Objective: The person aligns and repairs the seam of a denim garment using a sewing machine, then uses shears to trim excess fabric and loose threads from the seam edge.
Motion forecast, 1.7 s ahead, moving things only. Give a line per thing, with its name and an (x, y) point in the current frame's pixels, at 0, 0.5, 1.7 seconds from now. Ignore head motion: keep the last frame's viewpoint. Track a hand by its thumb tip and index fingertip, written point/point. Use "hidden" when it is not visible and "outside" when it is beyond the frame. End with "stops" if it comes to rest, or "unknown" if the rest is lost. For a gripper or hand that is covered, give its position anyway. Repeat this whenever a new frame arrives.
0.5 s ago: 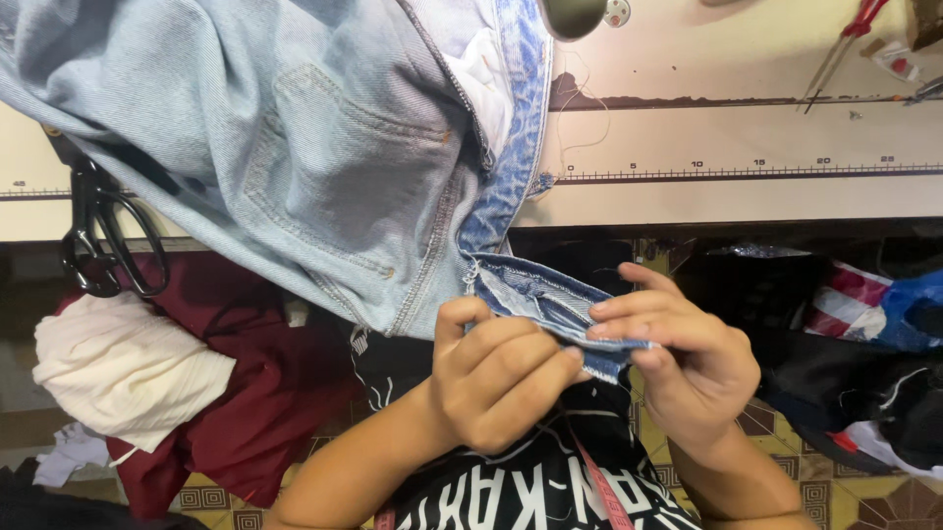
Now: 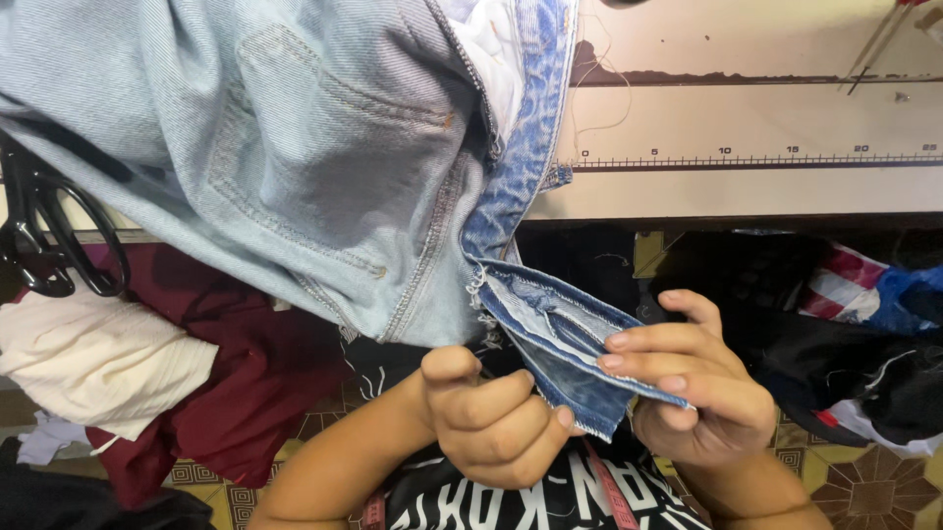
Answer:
left hand: (547, 416)/(560, 423) (530, 456)/(545, 428) (644, 391)/(614, 389)
right hand: (681, 416)/(670, 384) (703, 454)/(682, 415) (677, 369)/(653, 349)

